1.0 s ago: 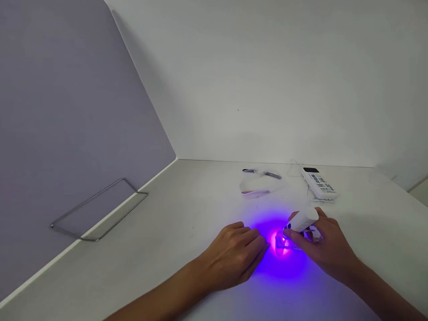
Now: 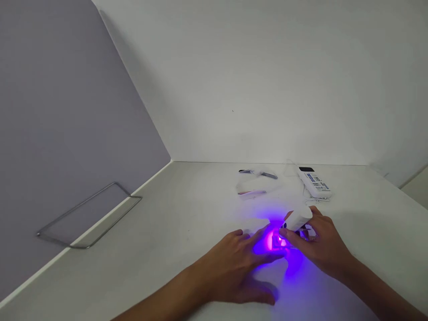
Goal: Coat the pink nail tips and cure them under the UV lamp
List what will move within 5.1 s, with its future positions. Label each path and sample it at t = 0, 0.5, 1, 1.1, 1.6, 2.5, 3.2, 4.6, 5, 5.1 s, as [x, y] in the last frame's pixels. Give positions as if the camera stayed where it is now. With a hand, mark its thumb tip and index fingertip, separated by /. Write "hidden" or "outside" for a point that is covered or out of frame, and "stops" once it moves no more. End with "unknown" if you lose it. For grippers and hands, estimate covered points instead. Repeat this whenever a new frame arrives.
left hand: [277, 302]/[286, 256] outside/[291, 259] outside/[289, 254] outside/[286, 251] [280, 320]/[284, 252] [285, 320]/[282, 253] outside/[282, 249] [282, 318]/[282, 249] stops

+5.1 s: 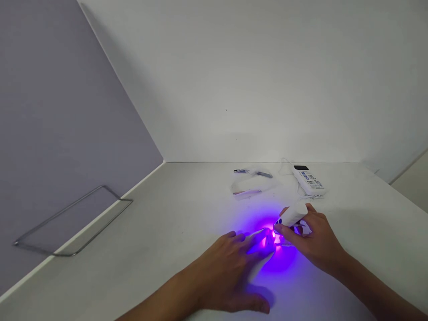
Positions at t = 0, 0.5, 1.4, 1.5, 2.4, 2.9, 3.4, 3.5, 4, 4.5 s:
left hand: [277, 315]/[277, 250] [280, 314]/[278, 253] [278, 312]/[274, 255] [277, 310]/[274, 255] [275, 301]/[273, 254] [273, 300]/[271, 254] [276, 302]/[266, 259] [275, 302]/[265, 260] [276, 301]/[259, 266] [278, 304]/[267, 259]

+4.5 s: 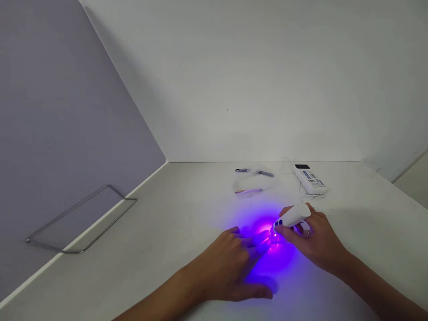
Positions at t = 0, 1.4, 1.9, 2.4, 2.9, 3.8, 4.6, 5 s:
left hand: [279, 301]/[268, 257] [276, 297]/[269, 253] [265, 252]/[261, 248] [263, 247]/[254, 253] [264, 253]/[262, 251] [259, 251]/[238, 268] [261, 252]/[243, 266] [262, 252]/[244, 265]

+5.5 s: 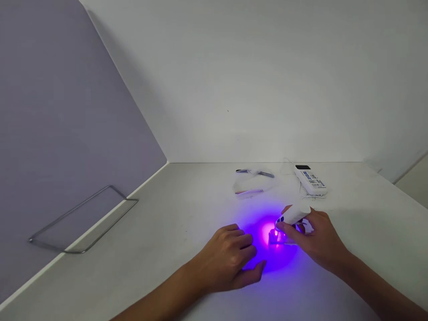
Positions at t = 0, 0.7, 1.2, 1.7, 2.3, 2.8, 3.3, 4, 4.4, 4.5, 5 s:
left hand: [262, 255]/[244, 267] [261, 256]/[243, 266] [262, 256]/[247, 263] [262, 256]/[245, 264] [262, 257]/[243, 266] [262, 253]/[244, 266] [231, 238]/[234, 220] [228, 243]/[229, 226] [227, 239]/[229, 223] [226, 239]/[227, 224] [224, 250]/[221, 235]

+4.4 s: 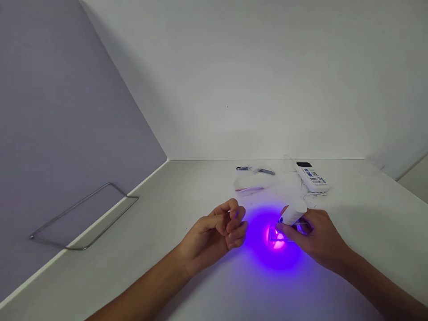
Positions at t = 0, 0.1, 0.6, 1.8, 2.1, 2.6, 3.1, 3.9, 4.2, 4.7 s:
left hand: [226, 237]/[228, 221] [226, 237]/[226, 222] [223, 249]/[220, 233] [225, 249]/[219, 234] [226, 251]/[221, 235] [227, 258]/[229, 235] [226, 249]/[229, 232] [222, 252]/[225, 236] [223, 254]/[229, 236] [225, 271]/[233, 244]

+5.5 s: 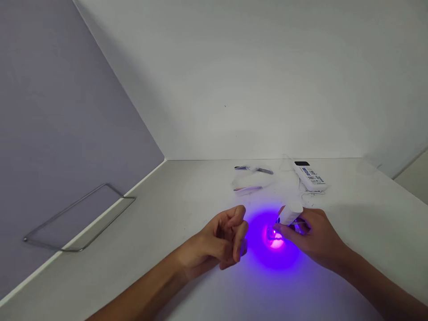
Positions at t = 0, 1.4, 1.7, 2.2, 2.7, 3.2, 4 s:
left hand: [226, 266]/[229, 233] [220, 249]/[216, 251] [226, 246]/[220, 250] [228, 229]/[209, 248] [227, 233]/[208, 249] [229, 222]/[216, 239] [233, 217]/[207, 244]

